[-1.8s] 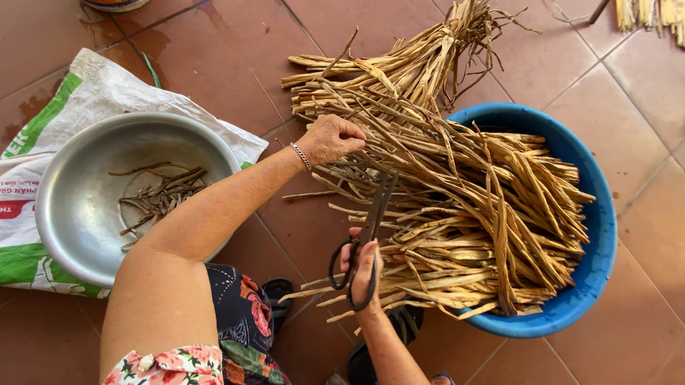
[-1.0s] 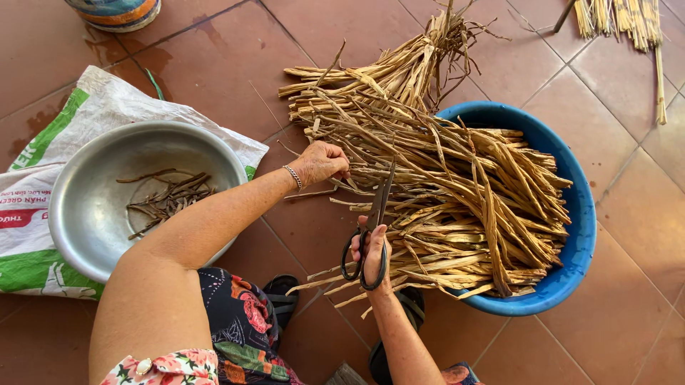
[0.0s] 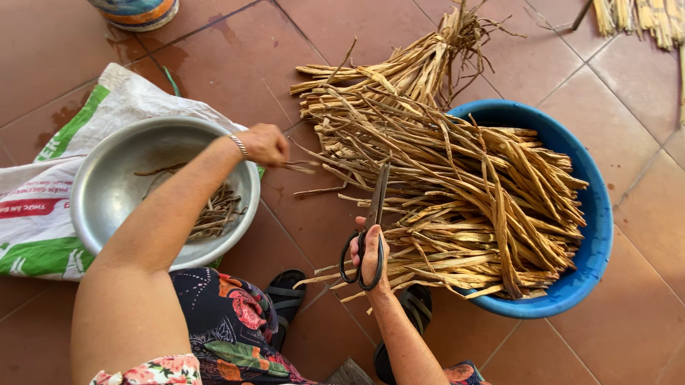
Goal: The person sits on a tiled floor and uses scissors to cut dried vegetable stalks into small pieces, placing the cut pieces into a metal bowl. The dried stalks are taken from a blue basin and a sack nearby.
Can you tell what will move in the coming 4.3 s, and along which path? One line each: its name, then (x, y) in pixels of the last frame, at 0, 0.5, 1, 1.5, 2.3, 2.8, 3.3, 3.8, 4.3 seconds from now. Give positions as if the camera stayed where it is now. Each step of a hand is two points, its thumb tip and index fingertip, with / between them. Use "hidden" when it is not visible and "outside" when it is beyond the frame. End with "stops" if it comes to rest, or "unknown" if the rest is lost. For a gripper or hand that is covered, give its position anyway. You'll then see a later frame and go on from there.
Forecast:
large black-handled scissors: (371, 227) (347, 217) (356, 216) (350, 224) (359, 223) (380, 242) (372, 246) (363, 237) (361, 235)
left hand: (279, 163)/(282, 164) (307, 134)/(308, 134) (344, 151)/(350, 141) (343, 158)/(341, 157) (344, 167)/(344, 170) (366, 168)/(371, 164) (375, 177)/(375, 157) (364, 175)/(370, 162) (361, 169)/(366, 167)
right hand: (379, 228)/(358, 222) (362, 211)/(335, 212) (366, 214)/(343, 214) (361, 222)/(336, 219) (361, 221)/(344, 222) (392, 241)/(369, 231) (378, 247)/(358, 238) (375, 235)/(348, 232) (374, 233)/(346, 229)

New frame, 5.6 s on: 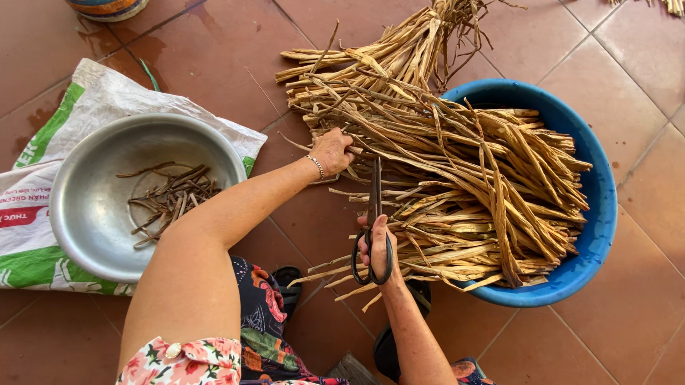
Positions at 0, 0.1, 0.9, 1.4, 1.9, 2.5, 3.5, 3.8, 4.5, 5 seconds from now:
large black-handled scissors: (375, 222) (379, 223) (367, 239) (365, 246) (371, 228) (371, 224) (396, 220) (390, 234) stops
left hand: (351, 156)/(348, 147) (355, 154)/(352, 149) (358, 161)/(358, 162) (368, 163)/(360, 161) (356, 165)/(354, 166) (353, 169)/(349, 171) (216, 180)/(217, 163) (321, 154)/(323, 153) (391, 164)/(383, 165) (380, 143)/(388, 143)
right hand: (386, 217)/(359, 221) (391, 217)/(363, 220) (383, 237)/(354, 233) (376, 247)/(350, 237) (388, 228)/(355, 222) (383, 221)/(354, 220) (411, 219)/(383, 211) (407, 232)/(379, 221) (396, 240)/(368, 229) (410, 229)/(374, 225)

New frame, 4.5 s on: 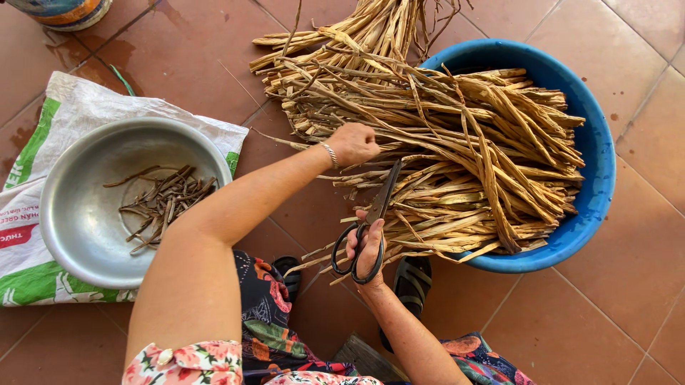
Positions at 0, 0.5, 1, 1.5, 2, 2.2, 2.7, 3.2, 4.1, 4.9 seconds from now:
large black-handled scissors: (371, 221) (375, 218) (371, 229) (368, 221) (361, 230) (364, 229) (366, 223) (356, 219) (363, 213) (373, 208)
small bunch of brown stalk trimmings: hidden hidden hidden hidden hidden hidden hidden (354, 143) (350, 122) (365, 148)
left hand: (374, 146)/(367, 148) (359, 126)/(368, 125) (351, 142)/(358, 129) (347, 141)/(355, 138) (368, 155)/(366, 147) (370, 158)/(371, 152) (366, 143)/(366, 139) (352, 148)/(348, 151) (349, 134)/(347, 129) (364, 151)/(359, 149)
right hand: (383, 221)/(356, 214) (396, 209)/(362, 208) (390, 224)/(357, 218) (386, 209)/(351, 213) (375, 223)/(345, 224) (375, 224)/(349, 220) (380, 215)/(350, 217) (368, 219)/(342, 215) (371, 211)/(347, 208) (384, 202)/(356, 206)

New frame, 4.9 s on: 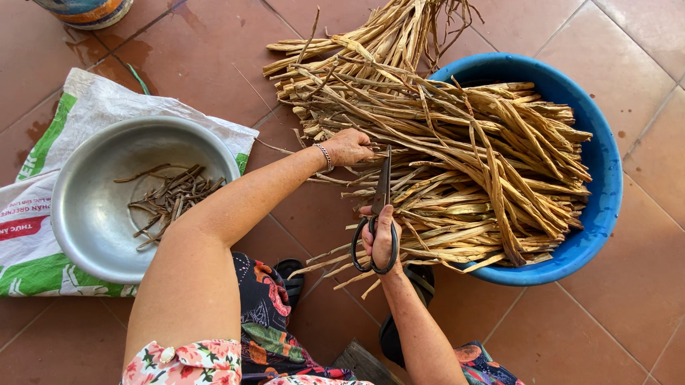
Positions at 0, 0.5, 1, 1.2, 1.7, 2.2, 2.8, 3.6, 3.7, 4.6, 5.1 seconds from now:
large black-handled scissors: (380, 213) (381, 208) (377, 203) (376, 202) (376, 202) (372, 203) (367, 212) (350, 221) (349, 223) (341, 224) (343, 207)
small bunch of brown stalk trimmings: (372, 152) (372, 153) (362, 143) (358, 145) (370, 151) (303, 144) hidden hidden hidden hidden hidden
left hand: (372, 156)/(366, 153) (370, 160)/(365, 162) (360, 149)/(359, 153) (359, 152)/(355, 159) (374, 161)/(369, 160) (287, 156)/(293, 152) (274, 141)/(278, 142) (325, 157)/(328, 154) (324, 156)/(327, 156) (322, 150)/(321, 148) (324, 166)/(323, 164)
right hand: (391, 207)/(362, 211) (397, 202)/(363, 206) (396, 202)/(362, 194) (394, 203)/(362, 194) (392, 200)/(360, 196) (385, 201)/(356, 199) (382, 199)/(352, 207) (357, 217)/(336, 219) (356, 219)/(336, 222) (345, 223)/(329, 221) (345, 203)/(331, 207)

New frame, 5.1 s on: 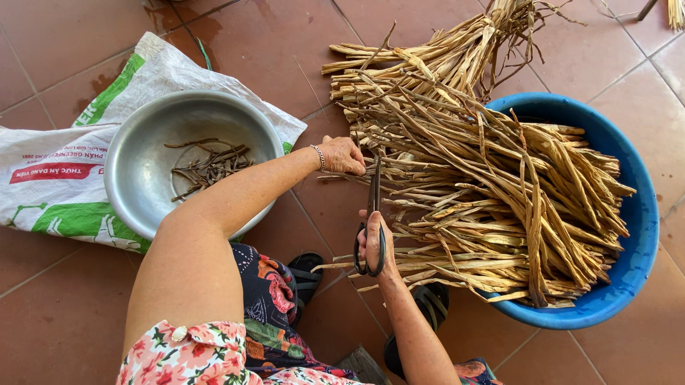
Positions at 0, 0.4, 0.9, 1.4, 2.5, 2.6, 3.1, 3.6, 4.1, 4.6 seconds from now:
large black-handled scissors: (372, 218) (375, 223) (338, 237) (341, 224) (359, 238) (356, 234) (355, 225) (392, 210) (389, 232) (450, 226)
small bunch of brown stalk trimmings: (365, 165) (340, 170) (327, 169) (286, 174) hidden hidden hidden hidden hidden hidden
left hand: (360, 174)/(359, 171) (330, 178)/(326, 187) (321, 171)/(321, 174) (278, 177)/(278, 177) (354, 169)/(356, 164) (344, 171)/(349, 166) (336, 177)/(340, 178) (231, 167)/(241, 162) (347, 128)/(349, 126) (414, 151)/(423, 145)
right hand: (377, 215)/(359, 216) (379, 220)/(360, 219) (340, 237)/(328, 235) (349, 217)/(327, 221) (368, 230)/(346, 231) (364, 229)/(344, 229) (359, 219)/(341, 225) (414, 203)/(377, 200) (414, 225)/(375, 216) (478, 227)/(440, 206)

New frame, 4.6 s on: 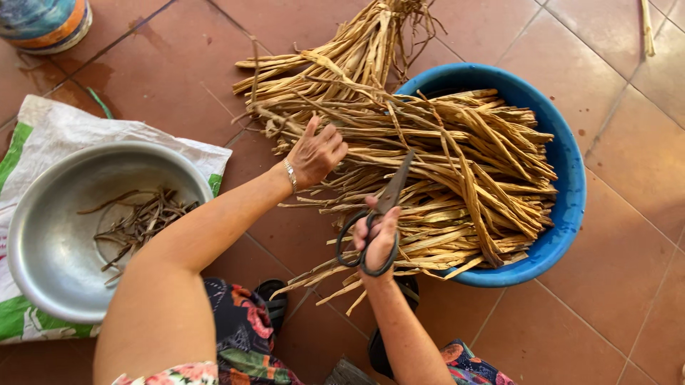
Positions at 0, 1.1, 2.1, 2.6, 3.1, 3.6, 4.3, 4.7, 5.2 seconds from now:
large black-handled scissors: (378, 216) (410, 202) (371, 218) (390, 218) (371, 233) (359, 230) (381, 210) (379, 206) (373, 191)
long dried stalk with a thin brown tip: (466, 176) (471, 173) (442, 184) (434, 182) (434, 182) (434, 182) (427, 168) stops
left hand: (334, 153)/(340, 145) (417, 119)/(426, 114) (390, 146)/(386, 144) (359, 154)/(364, 152) (358, 166)/(356, 164) (353, 164)/(358, 158) (372, 97)/(376, 91) (370, 109)/(368, 106) (369, 135)/(362, 129)
right hand: (401, 211)/(366, 199) (432, 201)/(398, 187) (391, 216)/(357, 206) (408, 216)/(374, 208) (381, 234)/(357, 220) (368, 232)/(344, 222) (396, 209)/(365, 204) (395, 205)/(364, 199) (391, 187)/(356, 185)

